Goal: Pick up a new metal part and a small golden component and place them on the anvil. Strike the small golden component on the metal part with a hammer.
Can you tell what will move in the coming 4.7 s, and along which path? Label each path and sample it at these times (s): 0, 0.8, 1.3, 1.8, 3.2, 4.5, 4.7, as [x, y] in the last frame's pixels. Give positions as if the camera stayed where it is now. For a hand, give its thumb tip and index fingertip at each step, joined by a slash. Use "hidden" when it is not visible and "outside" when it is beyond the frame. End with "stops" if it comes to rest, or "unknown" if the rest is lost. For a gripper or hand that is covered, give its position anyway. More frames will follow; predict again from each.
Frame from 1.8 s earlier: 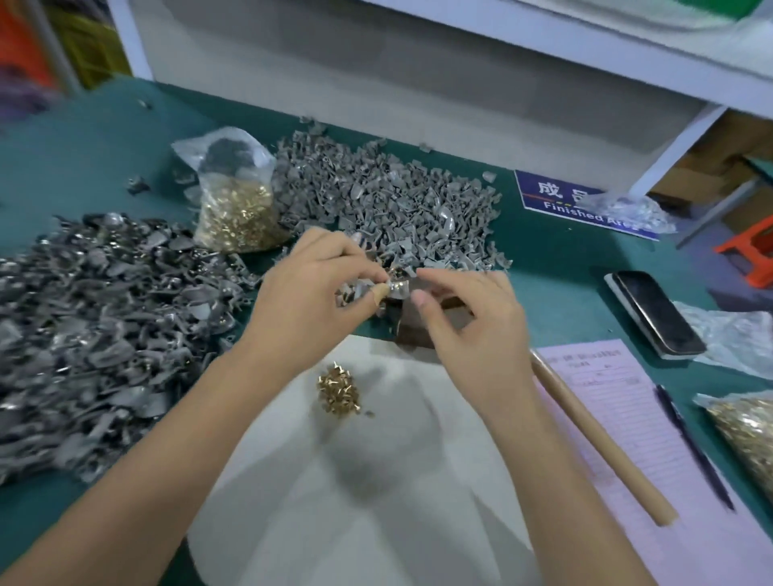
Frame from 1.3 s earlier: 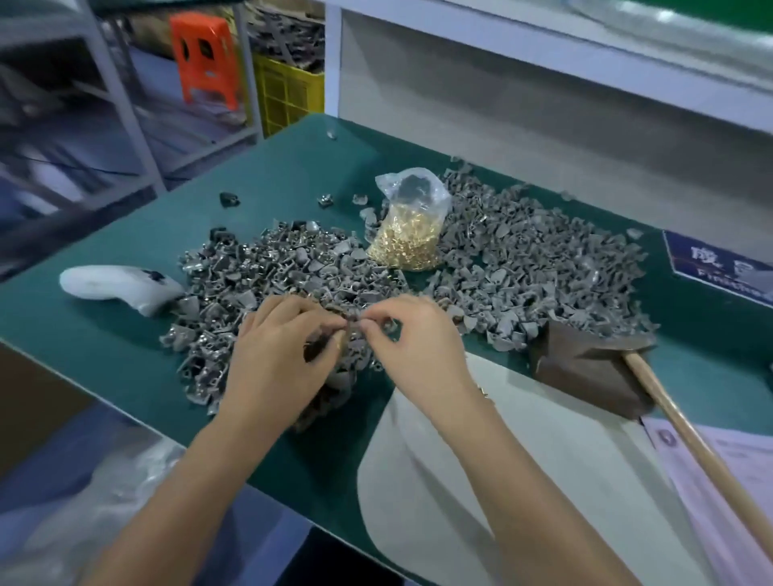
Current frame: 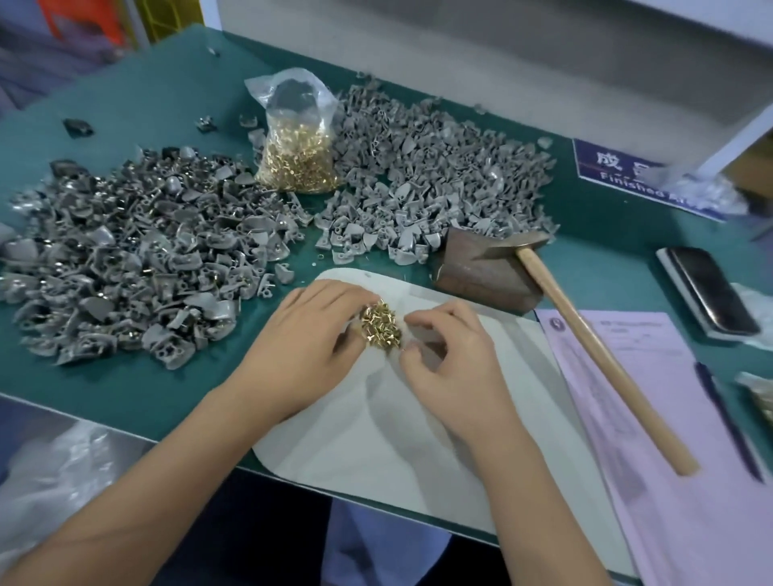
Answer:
small grey metal part: hidden hidden hidden [408, 254] [471, 237] [474, 262] [471, 261]
small golden rivet: hidden [424, 336] [444, 331] [445, 320] [510, 217] [475, 253] [473, 252]
left hand: [355, 326]/[373, 301] [359, 323]/[375, 305] [367, 317]/[377, 296] [409, 256]/[415, 246] [461, 232]/[468, 225] [468, 258]/[469, 252] [463, 259]/[465, 252]
right hand: [409, 344]/[404, 322] [430, 342]/[430, 340] [450, 337]/[446, 333] [458, 332]/[448, 323] [518, 220]/[515, 215] [485, 260]/[498, 231] [481, 260]/[488, 232]

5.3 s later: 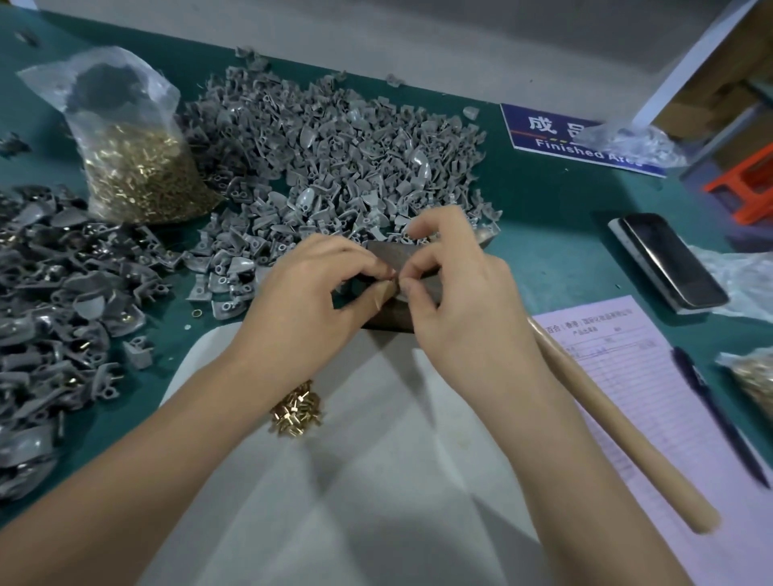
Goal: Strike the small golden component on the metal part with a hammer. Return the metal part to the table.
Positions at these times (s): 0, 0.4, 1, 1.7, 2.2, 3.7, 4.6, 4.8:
wooden-handled hammer: [574, 377] [574, 377] [574, 377] [488, 274] [512, 218] [507, 238] [501, 242] [516, 240]
left hand: [390, 287]/[386, 277] [390, 286]/[390, 277] [387, 287]/[384, 279] [395, 283]/[396, 271] stops
right hand: [413, 281]/[409, 236] [408, 283]/[416, 248] [419, 283]/[402, 248] [469, 282]/[487, 267] [523, 219]/[509, 233] [501, 252]/[486, 228] [485, 266]/[475, 236] [517, 250]/[504, 231]

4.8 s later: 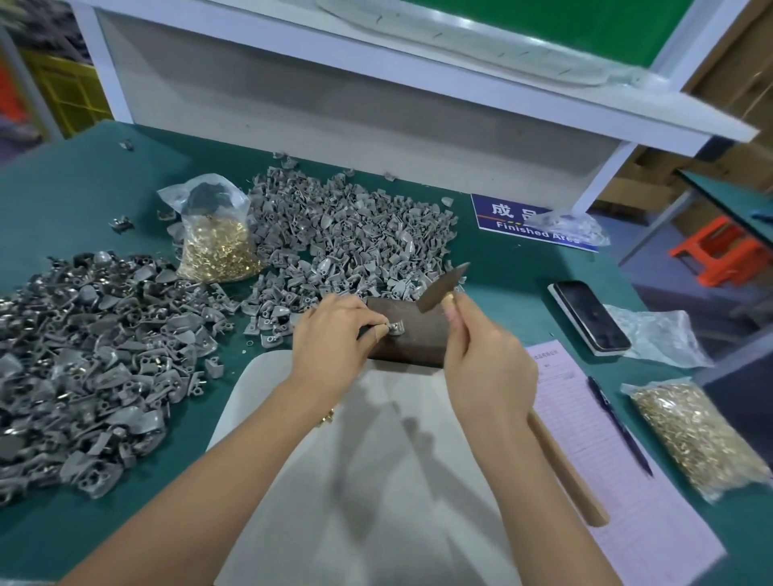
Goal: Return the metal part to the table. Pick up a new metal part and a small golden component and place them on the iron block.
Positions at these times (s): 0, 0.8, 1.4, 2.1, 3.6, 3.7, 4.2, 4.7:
wooden-handled hammer: [448, 300] [420, 318] [423, 311] [517, 517] [480, 486] stops
small grey metal part: [396, 327] [391, 328] [394, 329] [351, 358] hidden hidden hidden hidden
small golden rivet: hidden hidden hidden hidden hidden hidden [321, 421] [344, 413]
left hand: [386, 321]/[388, 320] [384, 317]/[388, 316] [384, 319]/[389, 318] [333, 367]/[337, 367] [273, 468]/[274, 442] [279, 451]/[282, 427] [287, 438]/[289, 424] [331, 331]/[327, 319]
right hand: [456, 305]/[452, 293] [426, 319]/[421, 303] [434, 311]/[429, 300] [433, 447]/[416, 409] [325, 425]/[329, 406] [320, 425]/[328, 407] [324, 417]/[327, 421] [347, 416]/[353, 414]

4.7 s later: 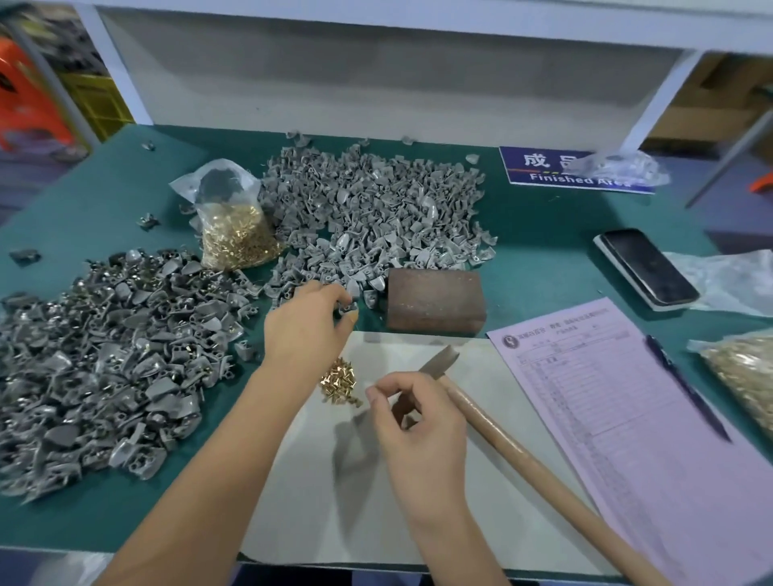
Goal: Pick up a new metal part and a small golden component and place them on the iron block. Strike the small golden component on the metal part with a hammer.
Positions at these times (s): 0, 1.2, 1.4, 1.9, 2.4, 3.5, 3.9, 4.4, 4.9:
wooden-handled hammer: [525, 463] [525, 463] [525, 463] [525, 463] [525, 463] [525, 463] [449, 385] [451, 273] [431, 272]
small grey metal part: [345, 308] [413, 297] stops
small golden rivet: [368, 389] [387, 372] [430, 320] [407, 288] [408, 285] [412, 289] [413, 291] [413, 290] hidden
left hand: [354, 307]/[350, 296] [408, 269]/[402, 284] [403, 295]/[411, 281] [401, 294]/[407, 284] stops
right hand: [372, 392]/[377, 390] [392, 379]/[391, 362] [434, 328]/[430, 316] [415, 287]/[409, 287] [416, 276]/[412, 286] [414, 282]/[410, 278] [437, 391]/[452, 381] [456, 275]/[453, 284] [437, 272]/[445, 287]

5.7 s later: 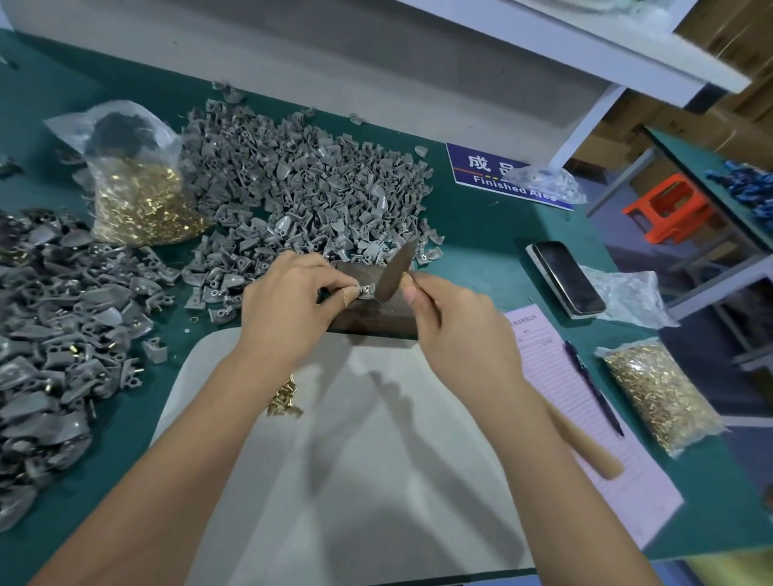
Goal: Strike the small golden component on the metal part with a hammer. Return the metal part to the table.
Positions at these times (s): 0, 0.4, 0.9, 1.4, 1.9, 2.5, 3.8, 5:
wooden-handled hammer: [405, 282] [513, 512] [447, 480] stops
small grey metal part: [366, 291] [357, 291] [233, 327] outside hidden hidden hidden hidden
small golden rivet: hidden hidden hidden hidden hidden [289, 401] [351, 369] [370, 281]
left hand: [356, 286]/[355, 285] [346, 291]/[343, 294] [206, 335]/[211, 327] outside [185, 405]/[199, 394] [231, 323]/[218, 288] [380, 281]/[363, 284] [362, 286]/[367, 277]
right hand: [410, 284]/[408, 283] [408, 425]/[398, 384] [251, 334]/[258, 287] [17, 374]/outside [262, 376]/[266, 374] [290, 405]/[306, 394] [356, 372]/[357, 366] [375, 277]/[368, 283]

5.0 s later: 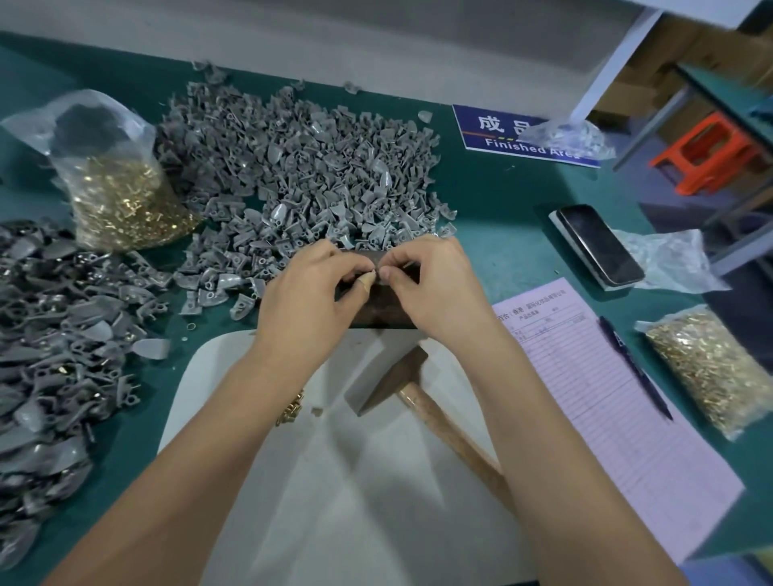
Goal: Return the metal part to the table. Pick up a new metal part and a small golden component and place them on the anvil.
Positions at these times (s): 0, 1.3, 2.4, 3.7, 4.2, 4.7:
wooden-handled hammer: [465, 447] [420, 402] [443, 241] [496, 510] stops
small grey metal part: [377, 277] [383, 275] [386, 284] [255, 299] outside hidden
small golden rivet: [377, 269] [382, 274] [385, 283] hidden hidden hidden
left hand: [368, 276]/[373, 265] [370, 276]/[374, 265] [377, 279]/[376, 277] [219, 307]/[227, 302] outside [227, 385]/[240, 382]
right hand: [381, 265]/[374, 273] [405, 413]/[414, 390] [448, 244]/[441, 231] [261, 331]/[270, 285] outside [294, 413]/[313, 392]

